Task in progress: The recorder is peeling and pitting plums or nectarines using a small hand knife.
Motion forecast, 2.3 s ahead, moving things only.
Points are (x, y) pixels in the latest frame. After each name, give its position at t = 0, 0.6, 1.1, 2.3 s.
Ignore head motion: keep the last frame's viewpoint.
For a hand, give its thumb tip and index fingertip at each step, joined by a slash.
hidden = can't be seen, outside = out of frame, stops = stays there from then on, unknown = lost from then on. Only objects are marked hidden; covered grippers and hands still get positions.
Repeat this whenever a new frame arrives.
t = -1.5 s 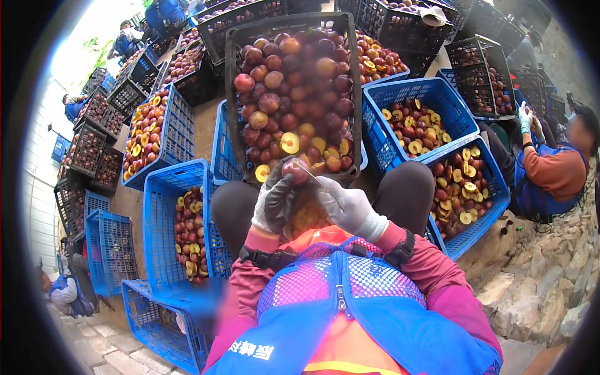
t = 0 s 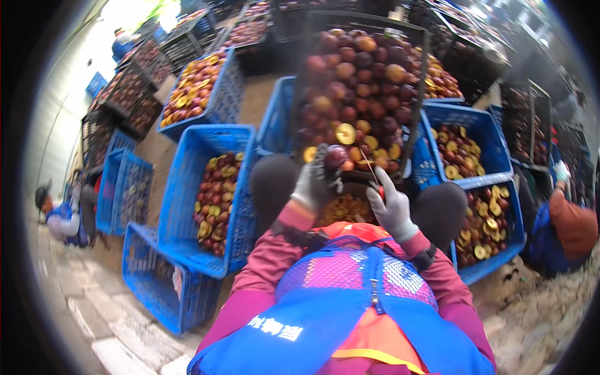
small red-handled knife: (374, 177) (375, 166) (388, 162) (394, 173)
dark red plum: (336, 157) (352, 164) (364, 171) hidden
left hand: (321, 146)/(335, 157) (376, 186)/(379, 189) (360, 191)/(362, 167) (329, 108)/(318, 88)
right hand: (368, 193)/(378, 172) (361, 186)/(372, 180) (384, 150)/(374, 156) (395, 179)/(385, 183)

